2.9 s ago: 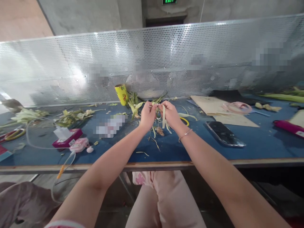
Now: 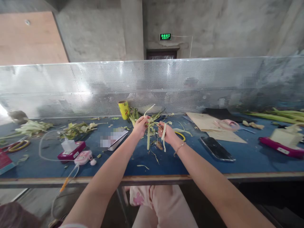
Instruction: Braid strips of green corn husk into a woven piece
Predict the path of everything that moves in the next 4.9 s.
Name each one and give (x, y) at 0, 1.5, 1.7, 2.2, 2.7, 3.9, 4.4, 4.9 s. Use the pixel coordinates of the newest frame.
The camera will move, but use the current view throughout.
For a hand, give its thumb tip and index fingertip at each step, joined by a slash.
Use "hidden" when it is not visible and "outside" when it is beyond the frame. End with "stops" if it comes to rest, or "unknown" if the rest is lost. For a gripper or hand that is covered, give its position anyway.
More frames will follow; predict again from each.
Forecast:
pale green corn husk strips (braid): (153, 124) (160, 131) (157, 127) (153, 129) (156, 128) (157, 129) (158, 134) (156, 133)
left hand: (149, 116)/(149, 119) (161, 128)/(157, 130) (155, 124)/(152, 125) (149, 123)/(149, 123) (155, 127)/(153, 127) (159, 129)/(156, 132) (161, 135)/(154, 139) (159, 127)/(158, 136)
right hand: (158, 123)/(159, 127) (164, 120)/(164, 124) (171, 119)/(172, 118) (155, 132)/(156, 130) (165, 120)/(162, 118) (159, 123)/(162, 132) (157, 126)/(158, 129) (158, 125)/(158, 134)

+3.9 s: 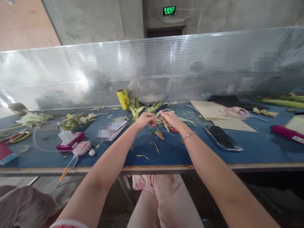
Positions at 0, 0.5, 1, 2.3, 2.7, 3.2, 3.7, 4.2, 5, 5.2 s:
pale green corn husk strips (braid): (157, 118) (158, 122) (156, 122) (156, 121) (157, 122) (158, 120) (159, 118) (159, 118) (153, 116) (151, 116)
left hand: (159, 117)/(156, 120) (161, 124)/(154, 128) (159, 115)/(158, 125) (153, 114)/(157, 123) (155, 116)/(158, 120) (157, 121)/(155, 117) (157, 116)/(156, 114) (157, 113)/(156, 114) (147, 111)/(150, 113) (145, 111)/(148, 113)
right hand: (159, 110)/(162, 120) (157, 114)/(158, 117) (158, 113)/(159, 123) (160, 111)/(164, 117) (156, 115)/(161, 118) (160, 115)/(164, 116) (161, 113)/(165, 115) (159, 113)/(162, 115) (161, 108)/(157, 111) (160, 109)/(155, 110)

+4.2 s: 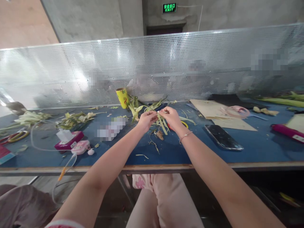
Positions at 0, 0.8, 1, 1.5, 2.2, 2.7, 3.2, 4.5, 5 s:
pale green corn husk strips (braid): (159, 117) (153, 115) (151, 115) (151, 114) (151, 114) (153, 114) (152, 113) (149, 114) (155, 112)
left hand: (157, 112)/(156, 113) (147, 110)/(149, 112) (145, 110)/(148, 112) (142, 106)/(144, 111) (143, 105)/(145, 111) (145, 107)/(146, 113) (148, 107)/(148, 112) unknown
right hand: (159, 112)/(162, 114) (161, 107)/(157, 110) (160, 108)/(155, 109) (158, 108)/(158, 113) (158, 109)/(156, 114) (161, 105)/(156, 111) (156, 108)/(151, 106) (154, 111)/(150, 115) (166, 103)/(161, 107)

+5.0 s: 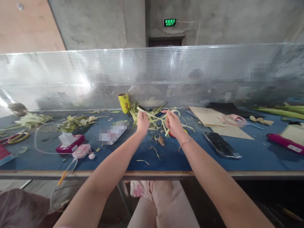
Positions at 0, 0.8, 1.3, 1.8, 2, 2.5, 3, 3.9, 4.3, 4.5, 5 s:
pale green corn husk strips (braid): (156, 118) (158, 120) (161, 123) (160, 121) (159, 121) (158, 122) (158, 122) (154, 123) (156, 120) stops
left hand: (146, 110)/(146, 114) (150, 110)/(153, 118) (164, 120)/(159, 122) (157, 116)/(157, 119) (156, 118)/(159, 112) (156, 116)/(154, 118) (158, 116)/(156, 124) (152, 114)/(151, 121) unknown
right hand: (167, 109)/(163, 113) (168, 109)/(164, 115) (164, 111)/(164, 119) (161, 114)/(166, 121) (160, 114)/(165, 121) (158, 116)/(162, 122) (157, 117)/(160, 123) (155, 120)/(158, 125) (157, 118)/(159, 123) (157, 116)/(160, 122) (157, 115)/(159, 120)

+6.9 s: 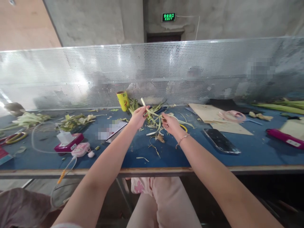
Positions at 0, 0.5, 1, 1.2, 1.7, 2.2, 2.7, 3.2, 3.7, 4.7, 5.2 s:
pale green corn husk strips (braid): (155, 116) (159, 119) (160, 120) (160, 121) (154, 118) (156, 119) (158, 120) (159, 119) (160, 120) (157, 121) (157, 120)
left hand: (147, 104)/(147, 109) (161, 118)/(160, 121) (161, 120)/(158, 123) (159, 121)/(158, 124) (151, 115)/(150, 116) (154, 119)/(154, 120) (154, 121)/(155, 122) (157, 121)/(155, 117) (159, 121)/(158, 122) (156, 117)/(153, 120) (156, 119)/(154, 121)
right hand: (161, 110)/(164, 116) (159, 112)/(163, 116) (159, 112)/(161, 116) (158, 113)/(158, 116) (159, 120)/(157, 114) (157, 116)/(154, 116) (159, 118)/(158, 121) (159, 115)/(160, 119) (158, 114)/(162, 120) (160, 120)/(160, 125) (162, 115)/(159, 116)

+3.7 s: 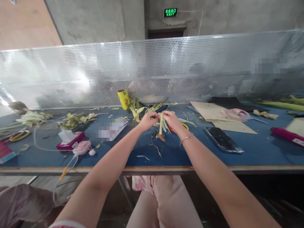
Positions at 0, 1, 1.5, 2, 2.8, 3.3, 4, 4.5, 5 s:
left hand: (160, 120)/(159, 120) (156, 116)/(154, 118) (157, 118)/(155, 120) (160, 124)/(159, 125) (159, 114)/(161, 120) (156, 112)/(158, 119) (157, 113)/(156, 119) (161, 117)/(162, 121) (161, 118)/(159, 123)
right hand: (159, 112)/(163, 119) (160, 118)/(161, 123) (163, 114)/(160, 114) (158, 116)/(154, 117) (159, 117)/(153, 113) (163, 113)/(158, 115) (162, 112)/(161, 119) (161, 111)/(160, 111) (165, 109)/(166, 107)

